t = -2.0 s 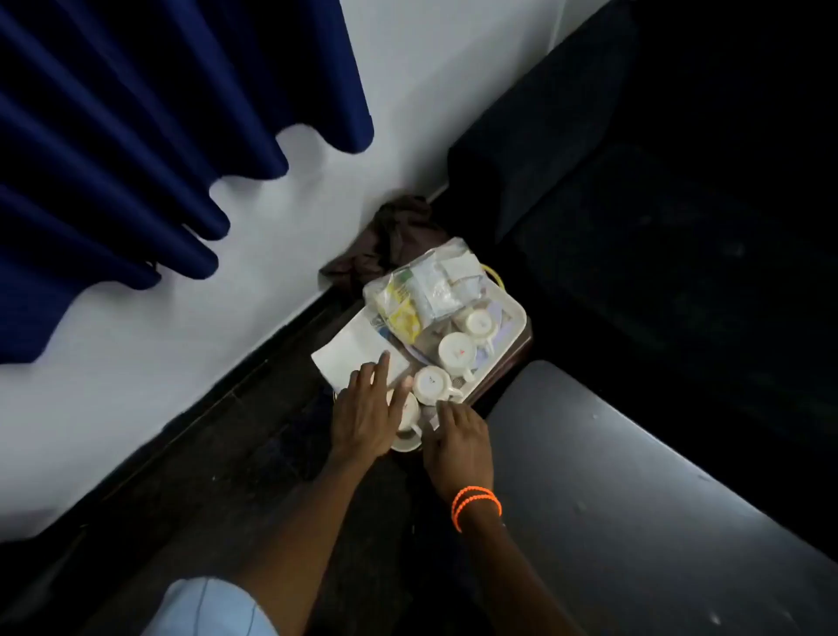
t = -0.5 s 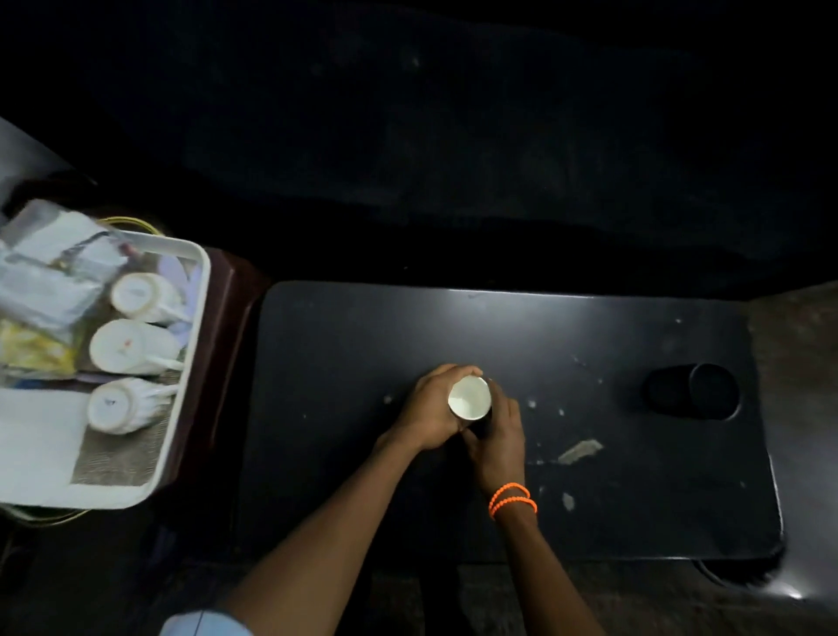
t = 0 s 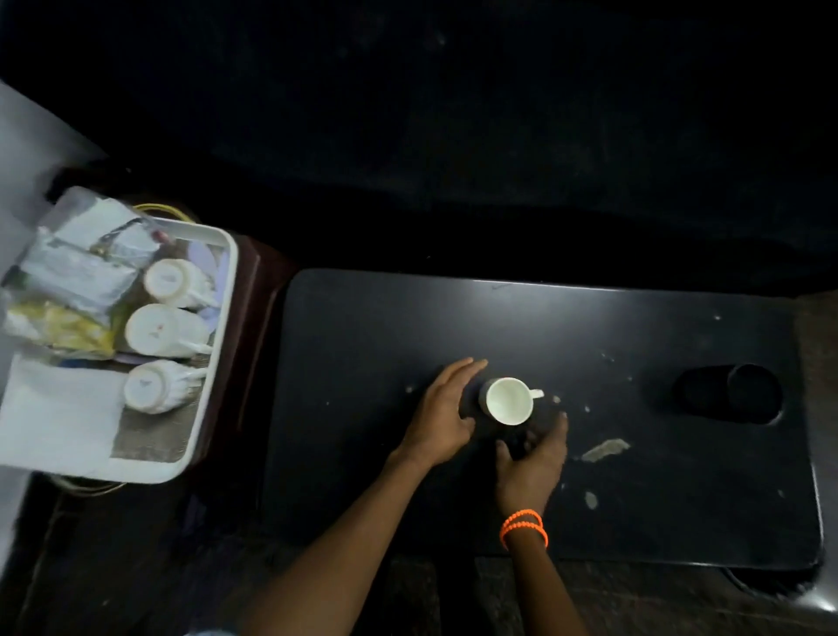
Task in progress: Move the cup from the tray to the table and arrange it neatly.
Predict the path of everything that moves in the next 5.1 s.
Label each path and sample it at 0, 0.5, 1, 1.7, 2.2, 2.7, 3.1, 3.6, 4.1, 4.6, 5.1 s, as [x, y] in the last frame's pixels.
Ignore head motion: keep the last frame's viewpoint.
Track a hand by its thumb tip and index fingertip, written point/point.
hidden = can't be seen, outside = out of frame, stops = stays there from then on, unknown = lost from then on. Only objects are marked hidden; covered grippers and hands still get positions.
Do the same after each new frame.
white patterned teacup: [158, 387] [155, 383] [168, 390] [436, 428] [478, 432] stops
white mug: [165, 330] [165, 330] [165, 330] [165, 330] [165, 330] [165, 330] [162, 326] [262, 375] [414, 395] [437, 402] [437, 413]
left hand: [465, 423]/[481, 363] [138, 370]/[118, 371] [139, 389]/[158, 383] [432, 400]/[437, 403] [478, 403]/[487, 409] [170, 329]/[184, 326] [128, 306]/[154, 318] [265, 399]/[261, 348] [431, 419]/[405, 372] [443, 430]/[420, 383] [297, 369]/[290, 342]
right hand: [498, 451]/[556, 414] [212, 405]/[220, 369] [161, 391]/[179, 386] [417, 451]/[453, 433] [458, 455]/[501, 439] [302, 415]/[322, 400] [152, 334]/[186, 313] [276, 387]/[286, 343] [437, 402]/[410, 363] [456, 392]/[425, 367] [361, 323]/[351, 311]

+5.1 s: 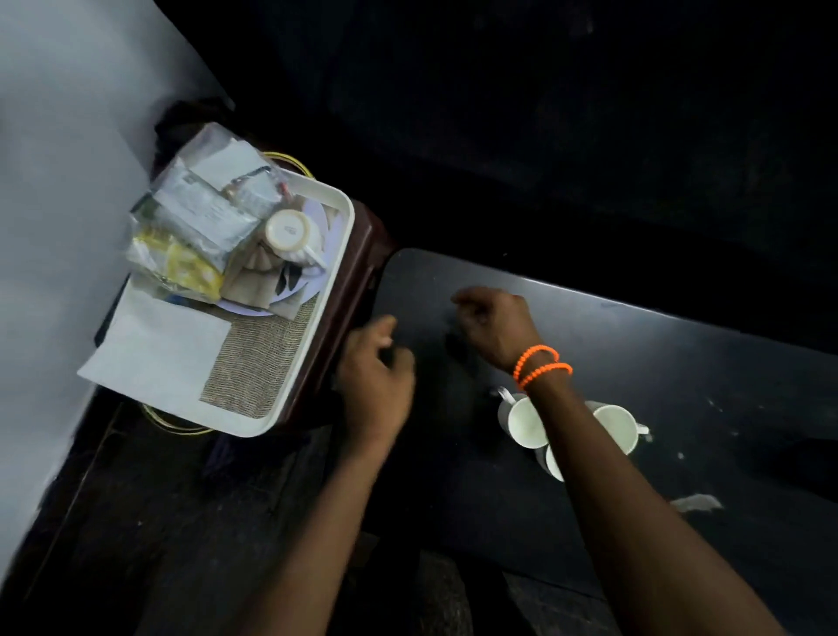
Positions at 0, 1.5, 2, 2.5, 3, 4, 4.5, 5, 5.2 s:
white mug: [613, 429] [613, 429] [613, 429] [613, 434] [639, 464] [643, 592] [660, 600] stops
white patterned teacup: [551, 460] [551, 460] [551, 460] [551, 460] [551, 460] [551, 460] [551, 460] [563, 466] [548, 505]
white patterned teacup: [293, 235] [533, 368] [530, 381] stops
left hand: [398, 354]/[392, 324] [541, 398]/[521, 351] [531, 428]/[510, 399] [618, 501]/[598, 439] [637, 496]/[633, 437] [600, 622]/[624, 552] [563, 541]/[562, 503] [554, 505]/[558, 459] [532, 532]/[542, 489]
right hand: [467, 319]/[456, 303] [536, 371]/[540, 355] [625, 449]/[627, 436] [628, 438]/[629, 401] [664, 468]/[650, 448] [664, 605]/[651, 582] [698, 576]/[691, 558] [592, 470]/[582, 452] [577, 512]/[570, 492]

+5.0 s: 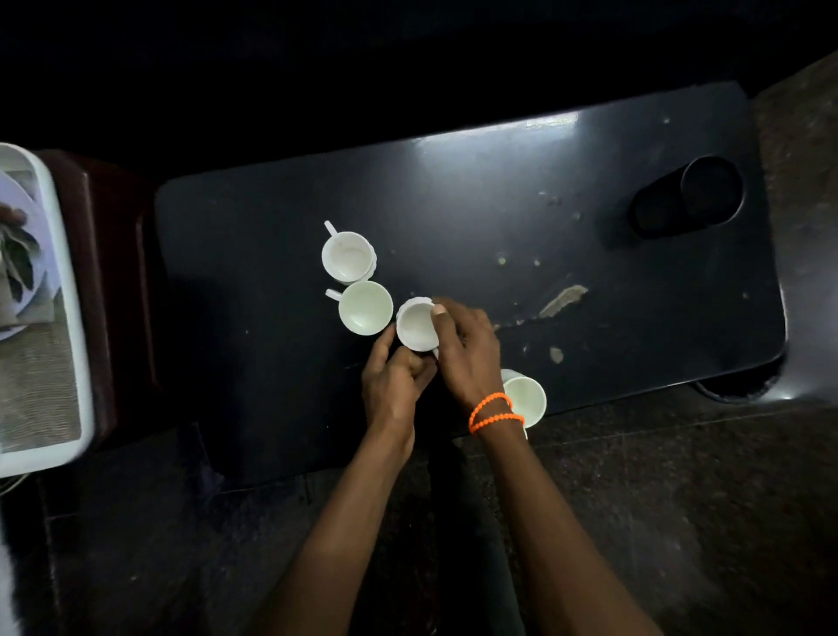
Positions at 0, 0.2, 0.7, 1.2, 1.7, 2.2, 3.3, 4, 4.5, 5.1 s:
white mug: [524, 399] [524, 399] [524, 399] [524, 399] [524, 399] [524, 399] [524, 399] [524, 399] [524, 399] [503, 392]
white patterned teacup: [418, 324] [413, 366] [402, 416] [407, 415] stops
white mug: [365, 307] [365, 307] [365, 307] [365, 307] [359, 311] [452, 314] [478, 276] stops
white patterned teacup: [348, 257] [348, 257] [348, 257] [348, 257] [348, 257] [348, 257] [348, 257] [379, 285] stops
left hand: [417, 363]/[411, 320] [404, 398]/[403, 355] [389, 445]/[390, 407] [343, 404]/[346, 379] [333, 304]/[358, 304] [429, 296]/[449, 280] [371, 270]/[318, 212] [384, 314]/[380, 257] [419, 363]/[371, 322] [436, 434]/[408, 385]
right hand: [438, 313]/[429, 301] [436, 359]/[428, 343] [421, 417]/[415, 398] [430, 388]/[433, 372] [368, 287]/[361, 280] [458, 317]/[461, 287] [457, 294]/[494, 238] [455, 291]/[485, 244] [481, 359]/[531, 314] [485, 412]/[506, 375]

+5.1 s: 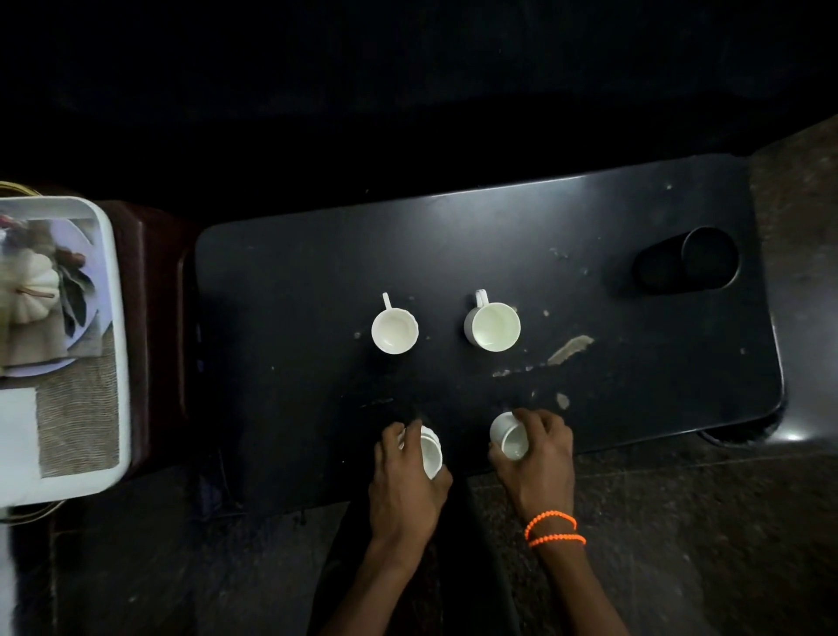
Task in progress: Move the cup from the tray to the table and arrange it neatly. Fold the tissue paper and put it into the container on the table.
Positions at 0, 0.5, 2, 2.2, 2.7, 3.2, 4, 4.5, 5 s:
white tissue paper: [18, 443] [18, 443] [6, 415] outside [40, 380] [46, 331] [450, 230] [710, 284] [725, 258]
left hand: [447, 474]/[421, 425] [412, 414]/[374, 385] outside outside outside outside [420, 246]/[419, 235] [703, 287]/[708, 278] [712, 264]/[724, 268]
right hand: [493, 454]/[515, 419] [440, 429]/[469, 392] outside outside outside outside [447, 245]/[462, 230] [756, 323]/[758, 281] [779, 260]/[764, 249]

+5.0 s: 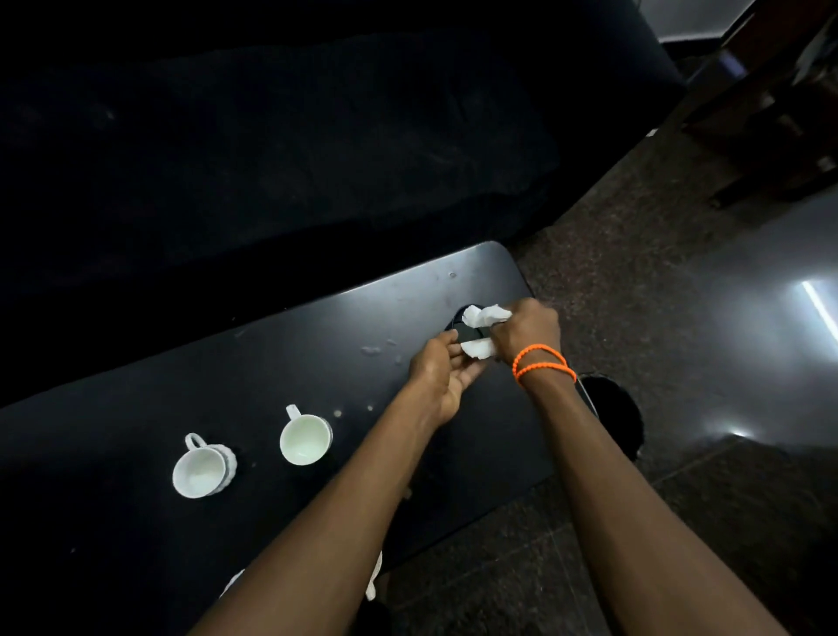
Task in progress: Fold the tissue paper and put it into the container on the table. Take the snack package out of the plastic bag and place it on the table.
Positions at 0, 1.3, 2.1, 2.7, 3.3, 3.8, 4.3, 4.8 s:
white tissue paper: [484, 329] [451, 408] [413, 431] stops
black cylindrical container: [467, 333] [435, 417] [407, 438] stops
left hand: [460, 341]/[470, 342] [408, 382]/[430, 397] [342, 407]/[374, 415] outside outside outside outside outside
right hand: [503, 328]/[498, 320] [501, 399]/[462, 405] [471, 385]/[454, 402] outside outside outside outside outside

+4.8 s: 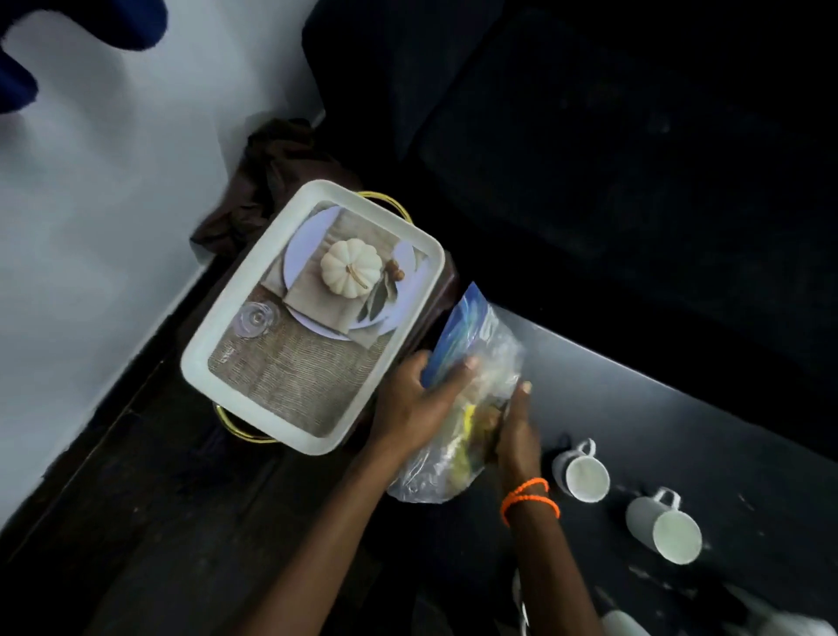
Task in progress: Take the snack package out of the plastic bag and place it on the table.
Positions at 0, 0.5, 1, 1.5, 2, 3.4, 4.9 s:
clear plastic zip bag: [461, 400] [544, 447] [592, 478] [578, 461] [508, 443] [478, 429] [527, 461]
yellow snack packet: [461, 439] [506, 450] [549, 470] [471, 408] [677, 351] [586, 389] [586, 389]
maroon snack packet: hidden [503, 379] [506, 398] [477, 388] [450, 378] [447, 445] [565, 400]
green snack packet: hidden hidden [547, 451] [511, 441] [477, 431] hidden [466, 443]
left hand: [472, 358]/[455, 380] [554, 439]/[557, 444] [477, 405]/[475, 409] [457, 400]/[448, 409] [394, 381]/[392, 390] [377, 412]/[387, 382] [427, 421]/[438, 391]
right hand: [530, 373]/[480, 396] [555, 417]/[555, 415] [634, 460]/[646, 438] [461, 413]/[473, 388] [654, 359]/[678, 336] [472, 449]/[461, 417] [454, 445]/[446, 429]

